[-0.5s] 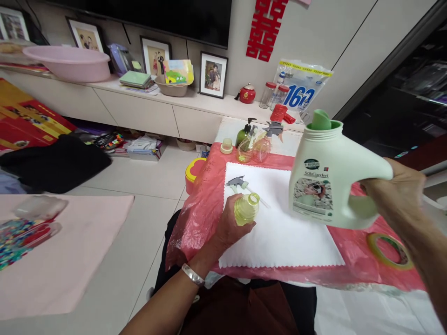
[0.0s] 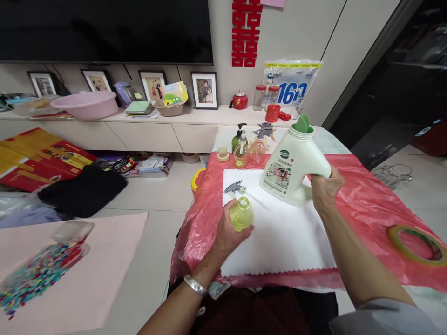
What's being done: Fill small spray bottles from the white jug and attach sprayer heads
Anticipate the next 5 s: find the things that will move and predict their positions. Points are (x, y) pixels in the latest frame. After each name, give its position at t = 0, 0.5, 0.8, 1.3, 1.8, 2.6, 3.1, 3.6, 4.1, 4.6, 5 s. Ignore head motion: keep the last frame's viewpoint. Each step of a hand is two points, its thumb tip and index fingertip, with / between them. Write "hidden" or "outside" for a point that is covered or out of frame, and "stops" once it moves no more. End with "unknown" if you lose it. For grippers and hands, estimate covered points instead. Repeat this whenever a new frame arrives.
gray and pale green trigger sprayer head: (235, 188) (235, 188) (235, 188) (249, 170) (289, 148) (245, 194) (243, 196) (245, 190) (243, 192) stops
right hand: (311, 170)/(313, 167) (302, 193)/(304, 183) (246, 192)/(248, 188) (250, 172)/(254, 178) (285, 163)/(282, 158) (248, 202)/(242, 196) (244, 205)/(240, 198) (240, 203)/(245, 195) (240, 206)/(244, 197) (242, 209)/(239, 199) (244, 206)/(240, 195)

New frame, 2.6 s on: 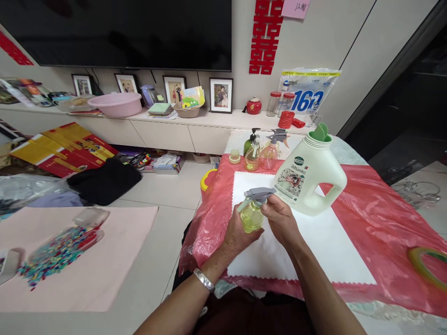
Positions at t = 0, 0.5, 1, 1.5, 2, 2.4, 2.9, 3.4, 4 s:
right hand: (260, 203)/(254, 197) (256, 206)/(251, 199) (251, 205)/(256, 197) (251, 207)/(256, 199) (254, 210)/(250, 200) (255, 207)/(252, 197) (251, 210)/(255, 201) (260, 211)/(253, 198) (254, 210)/(252, 203)

